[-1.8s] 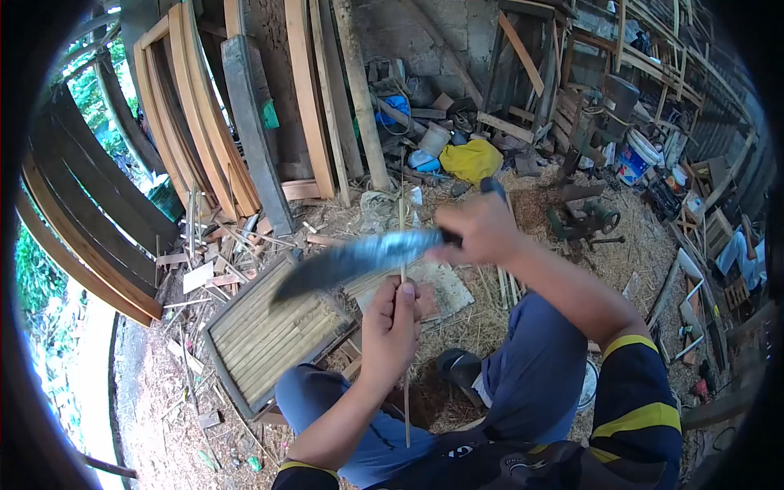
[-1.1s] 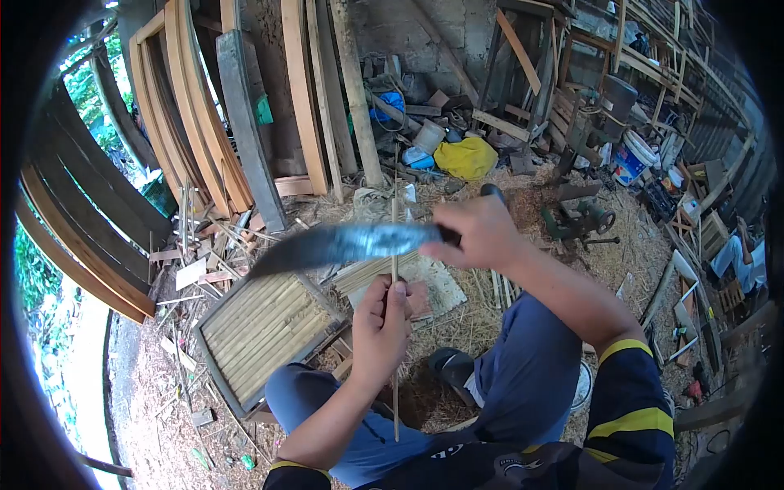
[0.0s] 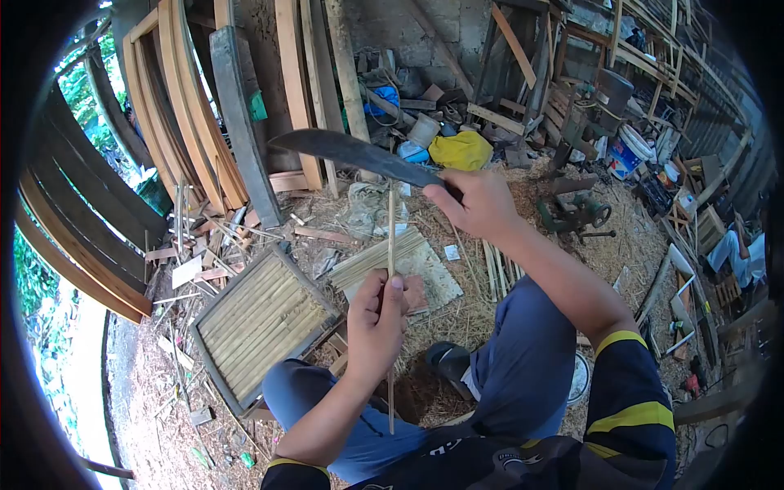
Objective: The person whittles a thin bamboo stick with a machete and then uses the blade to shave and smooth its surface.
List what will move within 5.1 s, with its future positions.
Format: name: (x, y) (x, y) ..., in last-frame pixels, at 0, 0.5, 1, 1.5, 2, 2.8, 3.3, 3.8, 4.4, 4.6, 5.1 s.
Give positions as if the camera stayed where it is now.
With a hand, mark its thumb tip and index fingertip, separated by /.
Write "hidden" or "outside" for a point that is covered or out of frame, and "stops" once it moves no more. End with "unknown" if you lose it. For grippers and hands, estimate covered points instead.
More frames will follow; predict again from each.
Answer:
machete with black handle: (380, 162) (386, 171) (384, 180) (431, 114) (429, 125) (432, 124) (437, 124) (458, 106) (434, 86) (372, 184) (356, 281)
thin bamboo stick: (391, 306) (393, 310) (391, 308) (407, 315) (421, 309) (418, 301) (413, 302) (423, 282) (405, 262) (396, 256) (377, 259)
left hand: (394, 277)/(403, 290) (394, 277)/(405, 294) (390, 274)/(402, 294) (403, 278)/(420, 301) (418, 274)/(437, 296) (413, 274)/(430, 294) (411, 276)/(429, 291) (411, 278)/(441, 287) (401, 279)/(416, 292) (392, 273)/(409, 286) (376, 278)/(391, 291)
right hand: (423, 205)/(455, 201) (429, 203)/(461, 199) (426, 209)/(455, 207) (443, 162)/(453, 201) (432, 210)/(419, 212) (429, 210)/(424, 214) (432, 207)/(421, 205) (442, 181)/(426, 181) (450, 158)/(444, 185) (416, 217)/(440, 217) (399, 284)/(422, 244)

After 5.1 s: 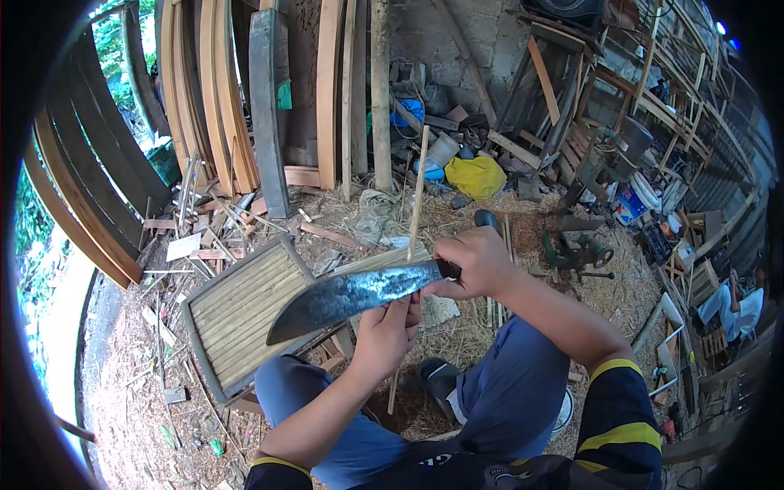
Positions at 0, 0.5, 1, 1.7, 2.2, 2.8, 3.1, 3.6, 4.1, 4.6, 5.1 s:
machete with black handle: (380, 285) (414, 187) (379, 278) (399, 196) (388, 280) (429, 149) (401, 206) (382, 277) (396, 224) (384, 275) (380, 262)
right hand: (423, 294)/(449, 259) (447, 221)/(470, 217) (430, 267)/(454, 244) (437, 229)/(459, 223) (428, 263)/(449, 247) (463, 198)/(471, 217) (448, 235)/(471, 230) (426, 286)/(458, 261) (431, 241)/(461, 233) (426, 281)/(458, 260) (420, 270)/(454, 248)

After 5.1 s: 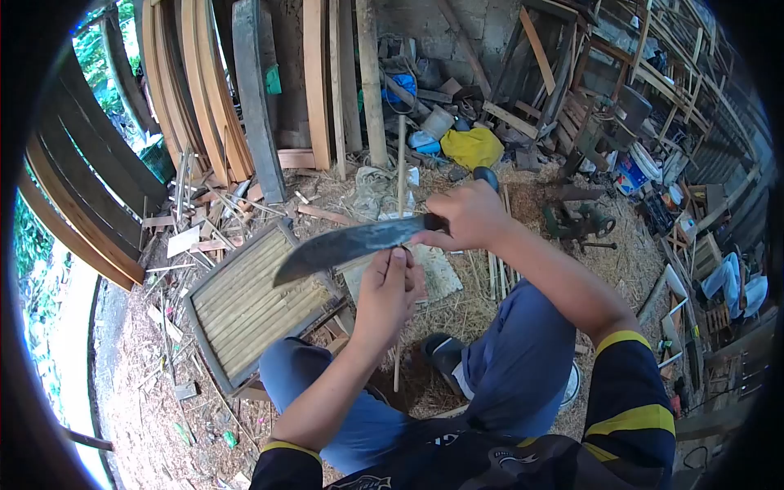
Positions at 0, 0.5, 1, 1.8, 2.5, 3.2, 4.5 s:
machete with black handle: (374, 238) (388, 193) (403, 211) (392, 233) (405, 175) (397, 193) (396, 224)
left hand: (399, 252)/(410, 267) (399, 260)/(407, 277) (405, 262)/(415, 282) (403, 261)/(412, 280) (408, 264)/(414, 280) (410, 254)/(418, 272) (407, 262)/(412, 274)
right hand: (416, 244)/(450, 219) (424, 212)/(456, 205) (440, 222)/(470, 209) (434, 235)/(464, 218) (444, 200)/(472, 198) (436, 227)/(465, 216) (438, 230)/(465, 218)

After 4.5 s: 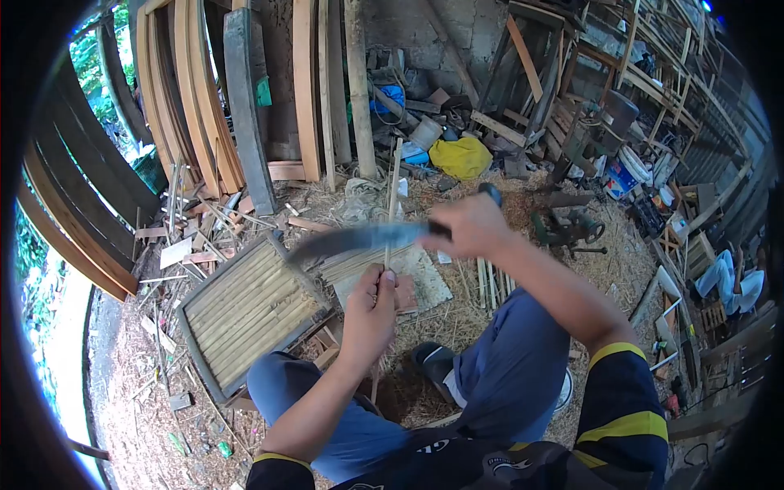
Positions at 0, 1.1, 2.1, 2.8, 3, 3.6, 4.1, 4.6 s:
machete with black handle: (380, 236) (371, 245) (389, 207) (382, 194) (380, 240) (388, 191) (364, 250) (380, 188)
right hand: (420, 242)/(448, 229) (410, 254)/(441, 239) (429, 226)/(459, 221) (417, 220)/(448, 213) (420, 234)/(447, 221) (429, 214)/(456, 215) (402, 263)/(437, 247) (415, 217)/(448, 216)

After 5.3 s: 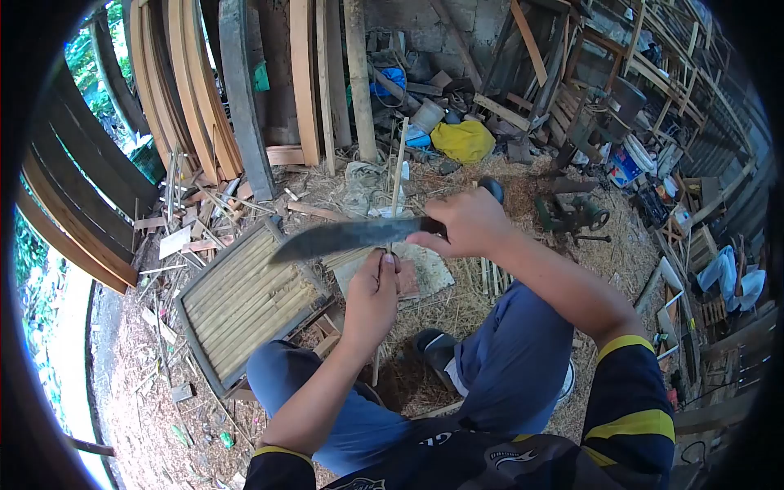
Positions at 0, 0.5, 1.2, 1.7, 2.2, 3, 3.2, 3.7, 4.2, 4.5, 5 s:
machete with black handle: (371, 233) (372, 202) (384, 202) (389, 211) (406, 150) (373, 245) (382, 196) (394, 164) (397, 163) (378, 216) (366, 222)
right hand: (415, 228)/(448, 217) (411, 226)/(444, 212) (418, 206)/(451, 200) (426, 225)/(452, 211) (439, 178)/(465, 186) (415, 233)/(442, 217) (417, 216)/(446, 212) (423, 189)/(454, 194) (436, 187)/(462, 197) (419, 233)/(449, 223) (405, 237)/(438, 219)

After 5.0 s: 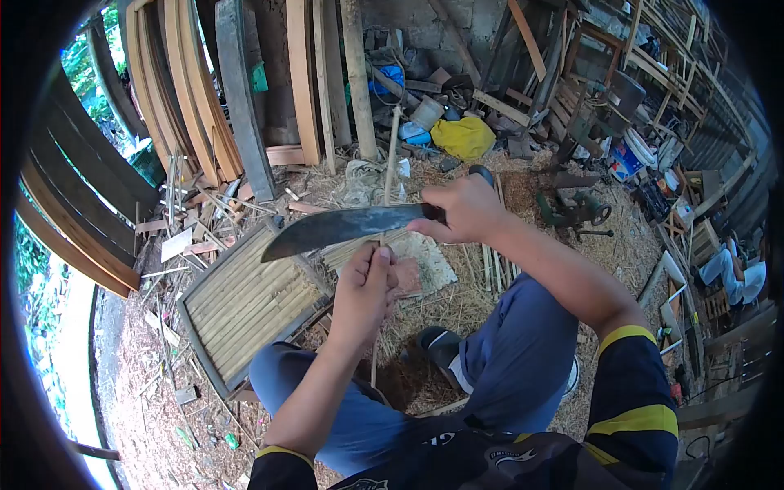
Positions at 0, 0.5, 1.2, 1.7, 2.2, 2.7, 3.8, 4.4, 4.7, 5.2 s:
machete with black handle: (368, 220) (374, 241) (410, 150) (387, 215) (387, 168) (386, 179) (391, 214) (462, 112) (459, 98) (462, 100)
thin bamboo stick: (382, 245) (391, 251) (392, 249) (392, 248) (389, 249) (389, 251) (396, 248) (410, 249) (424, 228) (442, 212)
right hand: (406, 235)/(439, 216) (418, 242)/(445, 225) (434, 176)/(458, 183) (433, 219)/(460, 211) (425, 205)/(449, 200) (421, 208)/(451, 202) (434, 221)/(462, 209) (480, 142)/(488, 174) (480, 136)/(475, 180) (483, 136)/(474, 181)

